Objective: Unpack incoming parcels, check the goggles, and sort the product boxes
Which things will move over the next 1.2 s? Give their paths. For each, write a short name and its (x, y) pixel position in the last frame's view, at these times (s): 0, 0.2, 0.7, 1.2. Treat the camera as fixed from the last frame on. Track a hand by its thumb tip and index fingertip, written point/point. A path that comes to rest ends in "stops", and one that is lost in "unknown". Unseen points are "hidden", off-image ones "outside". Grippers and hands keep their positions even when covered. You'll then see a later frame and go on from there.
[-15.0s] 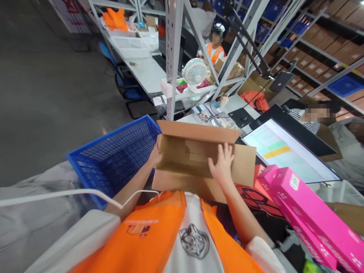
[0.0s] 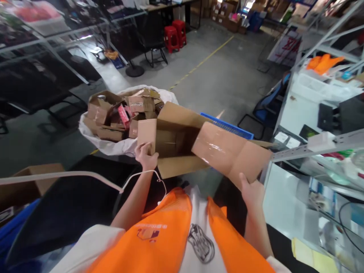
long open cardboard carton: (177, 142) (196, 142) (212, 157) (210, 164)
smaller taped cardboard box: (230, 154) (214, 149) (203, 146) (199, 150)
left hand: (156, 152)/(150, 144) (174, 150)/(171, 142) (184, 156)/(183, 148) (187, 160)/(187, 152)
right hand: (241, 174)/(243, 181) (225, 167)/(227, 174) (209, 152)/(210, 158) (196, 154)/(195, 157)

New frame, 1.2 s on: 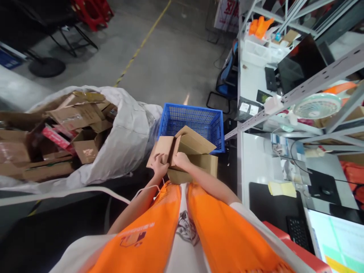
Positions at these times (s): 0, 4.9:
smaller taped cardboard box: (176, 149) outside
right hand: (175, 155)/(175, 158) (41, 132)/(46, 128)

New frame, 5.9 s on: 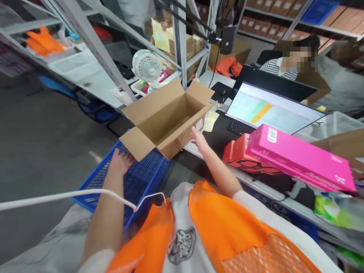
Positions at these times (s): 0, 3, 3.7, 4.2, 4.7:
long open cardboard carton: (169, 121) (163, 118) stops
pair of long pink product boxes: (300, 158) (299, 156) (238, 159) (188, 114) (154, 94)
left hand: (120, 151)/(130, 152) (260, 128)/(262, 135) (192, 170)/(189, 163) (146, 136)/(139, 124) (149, 109)/(126, 82)
right hand: (193, 127)/(190, 131) (343, 173)/(336, 171) (281, 154)/(272, 147) (241, 113)/(238, 89) unknown

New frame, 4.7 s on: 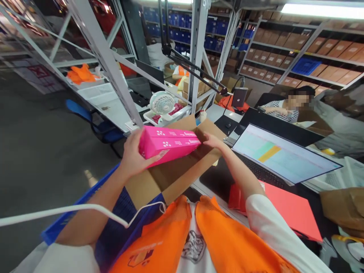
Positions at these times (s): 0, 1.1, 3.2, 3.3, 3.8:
pair of long pink product boxes: (169, 144) (176, 151) stops
left hand: (161, 154)/(145, 128) (168, 159)/(159, 145) (184, 159)/(183, 153) (183, 160)/(182, 154) (179, 159)/(183, 148)

